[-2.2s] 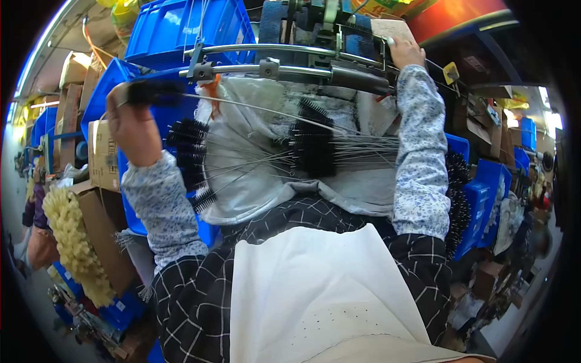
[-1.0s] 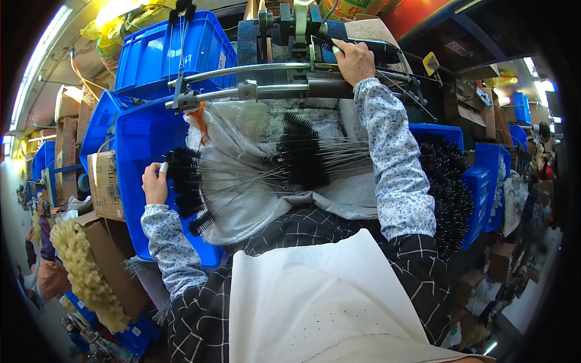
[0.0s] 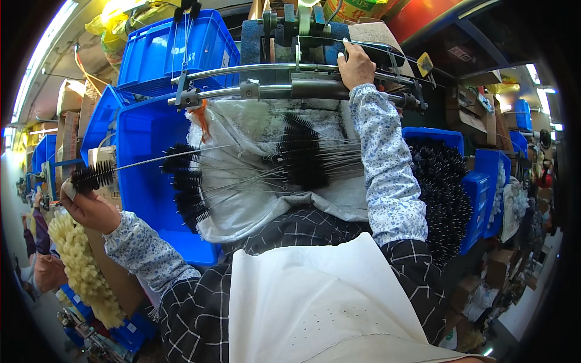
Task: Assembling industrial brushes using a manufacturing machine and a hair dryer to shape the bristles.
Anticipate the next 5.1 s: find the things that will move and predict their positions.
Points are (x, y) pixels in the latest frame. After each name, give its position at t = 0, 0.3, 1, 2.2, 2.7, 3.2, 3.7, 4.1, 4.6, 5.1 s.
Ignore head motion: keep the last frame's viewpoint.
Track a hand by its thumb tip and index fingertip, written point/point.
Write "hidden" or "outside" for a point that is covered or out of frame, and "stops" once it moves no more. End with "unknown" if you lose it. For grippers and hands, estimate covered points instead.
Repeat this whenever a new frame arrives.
black bristle wire brush: (336, 40) (310, 37) (351, 41) hidden hidden hidden hidden hidden hidden hidden
black bristle wire brush: (118, 169) (120, 163) (199, 121) (350, 56) (346, 50) (348, 42) (331, 39) (314, 38) (354, 41) hidden
black bristle wire brush: hidden hidden hidden (194, 158) (192, 158) (177, 150) (112, 178) (149, 147) (196, 110) (306, 104)
sliding metal machine carriage: (318, 89) (286, 88) (346, 85) (333, 90) (333, 90) (332, 90) (312, 89) (291, 90) (345, 88) (335, 88)
left hand: (66, 190)/(66, 182) (69, 185)/(68, 176) (151, 116)/(140, 107) (167, 152)/(165, 150) (161, 149)/(157, 152) (132, 134)/(135, 132) (61, 191)/(62, 180) (88, 151)/(92, 142) (131, 111)/(137, 103) (269, 101)/(272, 103)
right hand: (342, 55)/(346, 42) (315, 50)/(318, 40) (377, 48)/(377, 44) (346, 58)/(345, 46) (342, 53)/(339, 41) (355, 58)/(361, 42) (336, 55)/(341, 42) (320, 51)/(325, 42) (378, 46)/(378, 42) (309, 113)/(307, 100)

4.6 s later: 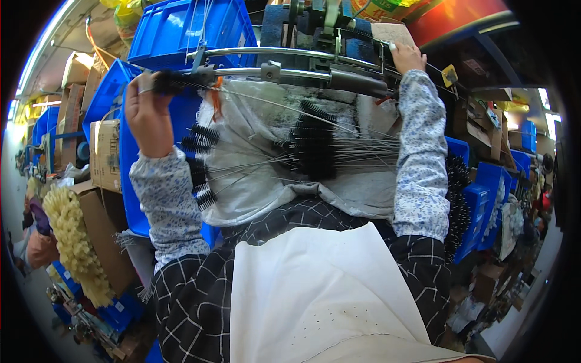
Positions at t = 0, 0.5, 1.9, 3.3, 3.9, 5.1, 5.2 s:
black bristle wire brush: (211, 86) (325, 92) (366, 37) (373, 43) hidden hidden hidden
black bristle wire brush: hidden hidden (161, 136) (146, 122) (336, 102) (373, 38) (367, 37)
black bristle wire brush: (214, 194) (214, 194) (214, 194) hidden hidden (227, 184) (227, 182)
sliding metal machine carriage: (359, 83) (354, 80) (347, 83) (337, 83) (364, 83) (350, 84) (346, 83)
left hand: (143, 82)/(149, 74) (288, 85)/(291, 87) (108, 127)/(117, 120) (94, 122)/(93, 111) (221, 150)/(234, 145) (193, 194)/(197, 198) (192, 190)/(197, 197)
right hand: (396, 46)/(396, 42) (327, 101)/(324, 89) (370, 53)/(378, 42) (389, 50)/(387, 48) (318, 102)/(310, 88) (373, 54)/(382, 41) (369, 51)/(377, 39)

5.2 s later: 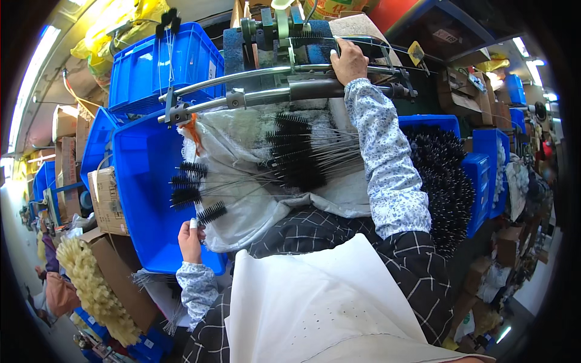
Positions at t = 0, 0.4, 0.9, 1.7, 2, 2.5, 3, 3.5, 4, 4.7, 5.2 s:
black bristle wire brush: (329, 38) (316, 38) (294, 39) (336, 69) hidden hidden hidden hidden hidden hidden hidden
black bristle wire brush: (224, 207) (171, 223) (160, 200) (237, 132) (283, 121) (330, 50) (327, 49) (332, 39) (313, 39) (324, 39) (338, 63)
black bristle wire brush: hidden hidden hidden hidden hidden (203, 196) (200, 195) (152, 190) (126, 214) (138, 180) (242, 130)
sliding metal machine carriage: (316, 89) (304, 90) (276, 94) (319, 89) (319, 89) (319, 89) (319, 89) (320, 90) (299, 90) (316, 88) (321, 89)
left hand: (193, 220)/(199, 226) (127, 243)/(128, 234) (98, 223)/(96, 209) (171, 130)/(175, 124) (214, 140)/(220, 129) (170, 195)/(174, 192) (167, 195)/(171, 196) (103, 205)/(101, 197) (84, 239)/(77, 228) (92, 204)/(89, 192) (180, 129)/(188, 123)
right hand: (333, 52)/(338, 37) (324, 51)/(327, 38) (301, 52)/(304, 39) (371, 81)/(365, 76) (283, 128)/(271, 113) (323, 50)/(320, 41) (324, 49)/(318, 40) (338, 55)/(345, 41) (320, 51)/(323, 38) (332, 50)/(334, 40) (372, 79)/(367, 74)

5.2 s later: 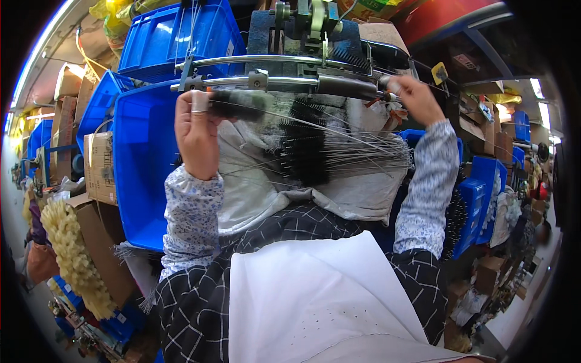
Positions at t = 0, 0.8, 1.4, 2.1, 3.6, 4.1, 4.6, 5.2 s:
black bristle wire brush: (263, 112) (358, 51) (362, 41) (320, 31) hidden hidden hidden hidden
black bristle wire brush: (221, 177) (222, 176) (175, 166) (159, 166) (362, 54) (357, 49) (356, 37) (352, 38)
black bristle wire brush: hidden hidden hidden hidden (205, 163) (209, 171) (191, 167) (141, 172)
sliding metal machine carriage: (348, 87) (348, 87) (343, 87) (295, 82) (341, 86) (341, 86) (341, 86) (331, 86)
left hand: (197, 98)/(207, 94) (198, 186)/(195, 185) (124, 172)/(125, 165) (94, 175)/(92, 163) (170, 145)/(166, 141) (177, 164)/(178, 169) (150, 162)/(155, 161) (81, 181)/(80, 169)
right hand: (395, 88)/(391, 82) (352, 49)/(349, 40) (365, 57)/(375, 44) (326, 45)/(332, 35) (356, 53)/(354, 43) (352, 49)/(349, 39) (352, 44)/(343, 33) (356, 52)/(361, 40)

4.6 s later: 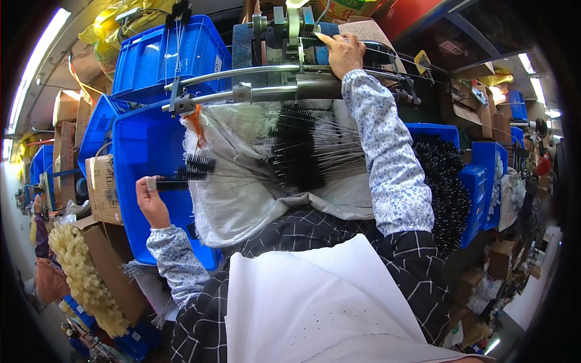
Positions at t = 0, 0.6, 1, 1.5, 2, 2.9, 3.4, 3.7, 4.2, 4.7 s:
black bristle wire brush: (334, 39) (331, 40) (302, 39) (338, 41) (342, 62) hidden hidden hidden hidden hidden
black bristle wire brush: (188, 182) (140, 190) (143, 192) (164, 166) (239, 125) (340, 52) (339, 48) (340, 47) (339, 41) (332, 41)
black bristle wire brush: (206, 173) (206, 173) (206, 173) (206, 173) (207, 175) (209, 176) (193, 175) (166, 191) (168, 184) (139, 196)
sliding metal machine carriage: (322, 89) (315, 90) (282, 90) (327, 88) (327, 89) (327, 89) (327, 89) (327, 89) (327, 89) (317, 90)
left hand: (149, 180)/(154, 179) (85, 202)/(84, 191) (87, 203)/(83, 190) (103, 175)/(102, 163) (176, 116)/(184, 113) (177, 168)/(181, 174) (155, 172)/(158, 170) (116, 191)/(121, 186) (110, 188)/(115, 182) (93, 201)/(86, 193)
right hand: (331, 46)/(321, 36) (335, 54)/(339, 41) (307, 53)/(312, 39) (344, 53)/(347, 43) (379, 73)/(372, 69) (333, 52)/(329, 43) (335, 49)/(326, 41) (334, 49)/(327, 39) (336, 46)/(326, 35) (337, 54)/(340, 42)

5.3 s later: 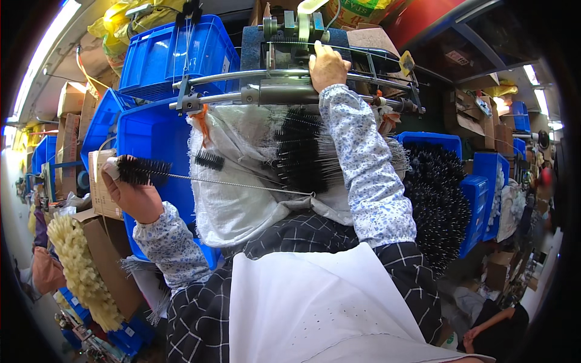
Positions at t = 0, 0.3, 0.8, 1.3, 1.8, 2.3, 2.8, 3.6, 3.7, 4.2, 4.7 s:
black bristle wire brush: (309, 44) (345, 49) (354, 65) hidden hidden hidden hidden hidden hidden hidden hidden
black bristle wire brush: (172, 175) (172, 164) (243, 134) (354, 64) (345, 50) (345, 47) (323, 45) (357, 47) (363, 50) hidden hidden
black bristle wire brush: (221, 163) (221, 163) (221, 163) (221, 163) (220, 165) (162, 170) (150, 180) (208, 144) (240, 136) (306, 122) (348, 61)
sliding metal machine carriage: (286, 94) (332, 94) (336, 94) (336, 94) (336, 94) (332, 94) (305, 93) (342, 94) (348, 95) (339, 95) (339, 95)
left hand: (109, 174)/(105, 161) (111, 168)/(109, 155) (188, 117)/(194, 115) (198, 137)/(187, 136) (191, 152)/(192, 157) (109, 170)/(114, 162) (97, 185)/(97, 170) (142, 134)/(144, 128) (173, 116)/(177, 110) (260, 120)/(263, 118) (230, 155)/(224, 151)
right hand: (314, 55)/(319, 44) (349, 61)/(354, 49) (385, 79)/(381, 74) (346, 63)/(345, 54) (343, 53)/(334, 44) (351, 62)/(357, 50) (329, 58)/(334, 46) (368, 51)/(372, 47) (387, 58)/(387, 53) (303, 124)/(300, 116) (340, 59)/(337, 49)

